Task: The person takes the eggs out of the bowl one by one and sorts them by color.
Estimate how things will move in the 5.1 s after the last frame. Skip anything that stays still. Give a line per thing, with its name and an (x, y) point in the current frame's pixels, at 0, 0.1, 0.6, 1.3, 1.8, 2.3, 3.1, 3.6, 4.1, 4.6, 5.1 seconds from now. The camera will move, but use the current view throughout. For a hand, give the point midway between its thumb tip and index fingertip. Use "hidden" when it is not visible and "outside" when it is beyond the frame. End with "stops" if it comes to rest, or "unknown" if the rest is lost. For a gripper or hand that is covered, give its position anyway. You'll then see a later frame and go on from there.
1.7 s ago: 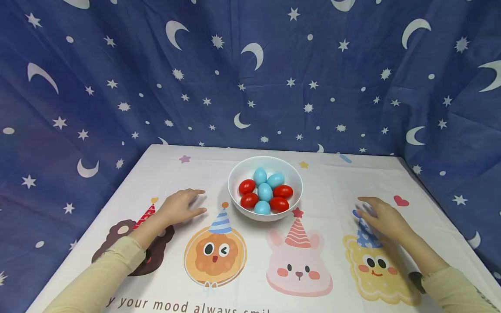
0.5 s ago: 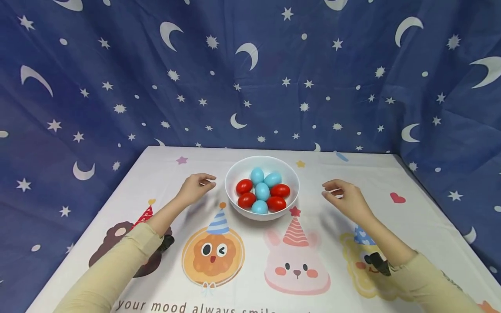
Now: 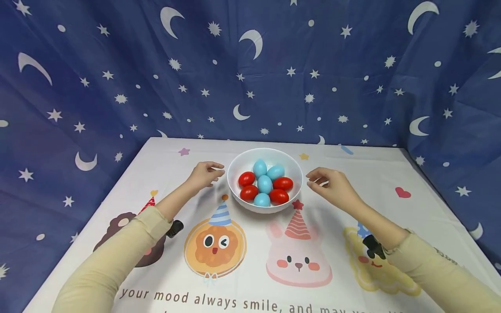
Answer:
right hand: (307, 181) (303, 179) (290, 173) (273, 170) (271, 176) (274, 182) (277, 185) (278, 185) (278, 185) (279, 182) (277, 175)

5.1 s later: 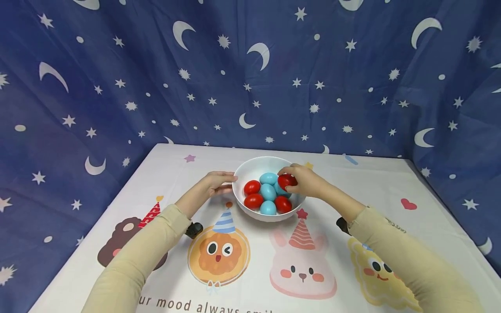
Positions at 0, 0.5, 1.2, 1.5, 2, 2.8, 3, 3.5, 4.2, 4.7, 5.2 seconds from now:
red egg: (287, 182) (295, 170) (313, 171) (318, 175) (317, 186) (315, 190) stops
right hand: (282, 183) (291, 169) (310, 169) (314, 172) (313, 183) (311, 185) stops

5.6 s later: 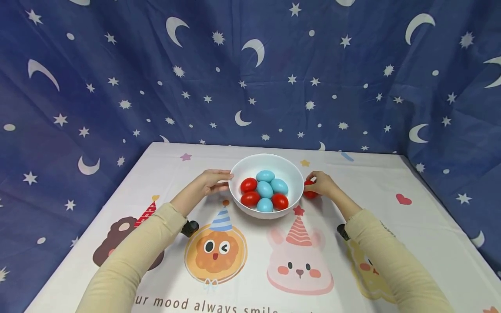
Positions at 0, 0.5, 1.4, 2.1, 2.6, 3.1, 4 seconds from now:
right hand: (305, 184) (305, 183) (306, 185) (307, 185) (309, 185) (312, 182) (306, 171)

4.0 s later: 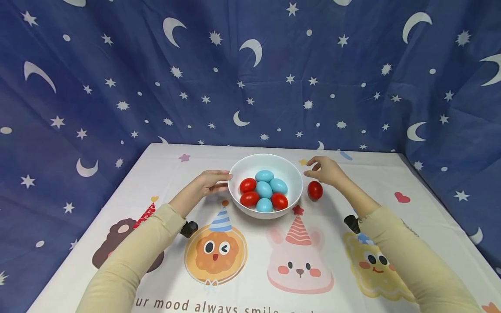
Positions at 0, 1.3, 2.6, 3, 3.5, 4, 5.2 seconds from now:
red egg: (279, 202) (279, 202) (276, 201) (277, 197) (280, 189) (291, 187) (328, 182)
right hand: (305, 170) (277, 187) (271, 204) (271, 198) (275, 189) (286, 186) (323, 180)

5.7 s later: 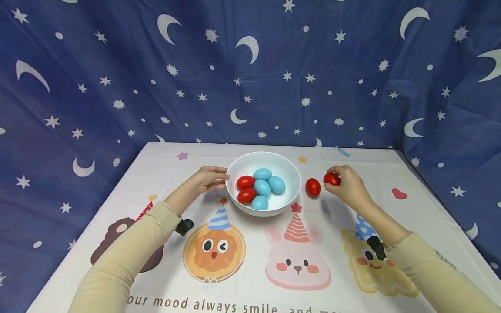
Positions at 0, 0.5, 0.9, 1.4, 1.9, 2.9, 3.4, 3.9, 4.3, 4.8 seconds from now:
red egg: (332, 181) (339, 183) (337, 184) (332, 186) (327, 188) (325, 188) stops

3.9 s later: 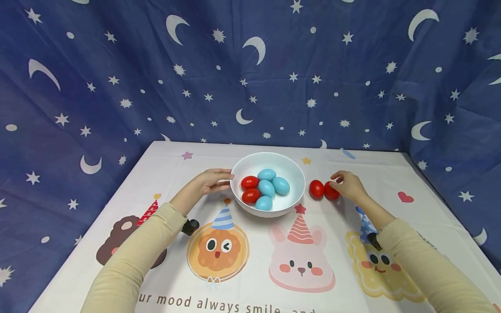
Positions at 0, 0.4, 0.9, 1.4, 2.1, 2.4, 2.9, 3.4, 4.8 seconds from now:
right hand: (330, 182) (329, 181) (324, 179) (312, 178) (284, 181) (276, 180) (266, 177) (255, 174) (246, 184)

